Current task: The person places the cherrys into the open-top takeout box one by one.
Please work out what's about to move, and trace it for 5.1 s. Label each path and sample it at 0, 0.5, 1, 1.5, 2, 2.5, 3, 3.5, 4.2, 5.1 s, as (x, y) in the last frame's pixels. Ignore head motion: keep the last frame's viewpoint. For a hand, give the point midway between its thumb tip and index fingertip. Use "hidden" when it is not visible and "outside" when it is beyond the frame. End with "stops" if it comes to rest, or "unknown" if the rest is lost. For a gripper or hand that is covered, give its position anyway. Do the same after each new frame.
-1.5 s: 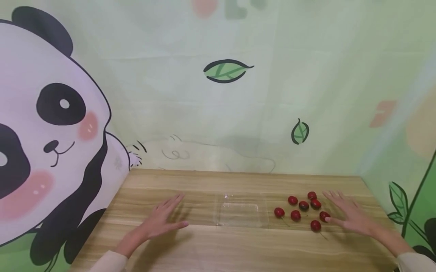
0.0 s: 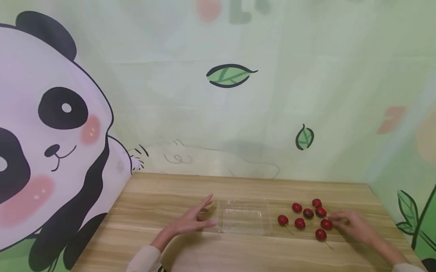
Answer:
red cherry: (326, 224) (326, 224) (324, 226) (324, 225) (320, 221) (310, 217) (296, 209) (274, 205) (246, 210) (229, 223)
left hand: (212, 201) (218, 201) (220, 202) stops
right hand: (318, 216) (316, 216) (318, 221) (319, 220) (316, 216) (305, 213) (294, 205) (274, 200) (248, 206) (231, 216)

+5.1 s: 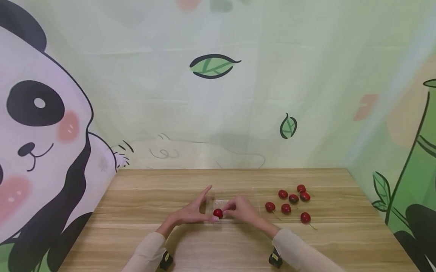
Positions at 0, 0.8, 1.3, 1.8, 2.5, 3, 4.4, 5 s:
red cherry: (305, 218) (305, 218) (305, 218) (305, 218) (305, 218) (305, 218) (302, 217) (299, 211)
right hand: (220, 207) (218, 210) (223, 203) (247, 194) (289, 202) (300, 211) (297, 213) (295, 209)

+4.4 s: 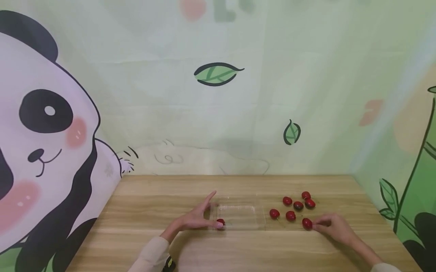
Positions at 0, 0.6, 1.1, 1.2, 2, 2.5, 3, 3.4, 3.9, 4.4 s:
red cherry: (307, 224) (304, 218) (289, 209) (284, 209) (254, 201) (239, 204) (229, 211) (222, 212) stops
right hand: (302, 220) (299, 216) (286, 208) (282, 207) (254, 198) (240, 201) (230, 207) (224, 207) (222, 211) (227, 204)

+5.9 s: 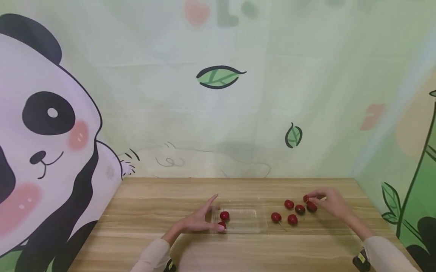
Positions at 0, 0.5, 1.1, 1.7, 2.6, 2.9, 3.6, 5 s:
red cherry: (311, 207) (311, 207) (311, 207) (311, 208) (307, 203) (296, 197) (261, 195) (230, 208)
right hand: (298, 194) (306, 198) (306, 201) (304, 203) (302, 200) (292, 194) (261, 190) (232, 202)

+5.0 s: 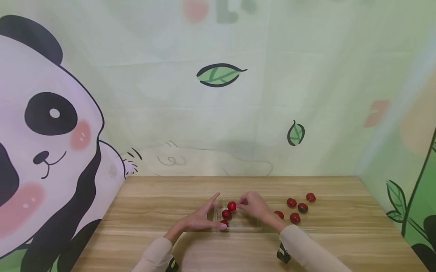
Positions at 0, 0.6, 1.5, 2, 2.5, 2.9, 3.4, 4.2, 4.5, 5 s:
right hand: (234, 201) (229, 203) (242, 192) (274, 185) (303, 184) (309, 186) (307, 189) (306, 194) (308, 195) (309, 195)

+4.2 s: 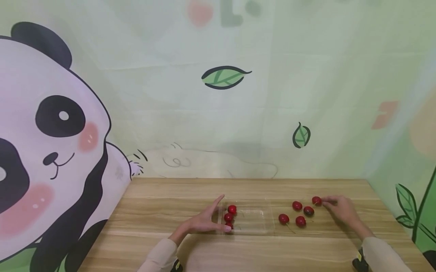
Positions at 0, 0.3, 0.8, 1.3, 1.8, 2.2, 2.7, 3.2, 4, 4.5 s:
red cherry: (317, 201) (318, 202) (321, 203) (317, 203) (304, 202) (288, 202) (268, 207) (256, 214) (240, 225) (238, 226)
right hand: (312, 197) (314, 198) (315, 198) (313, 198) (299, 198) (285, 197) (266, 200) (255, 206) (240, 217) (239, 218)

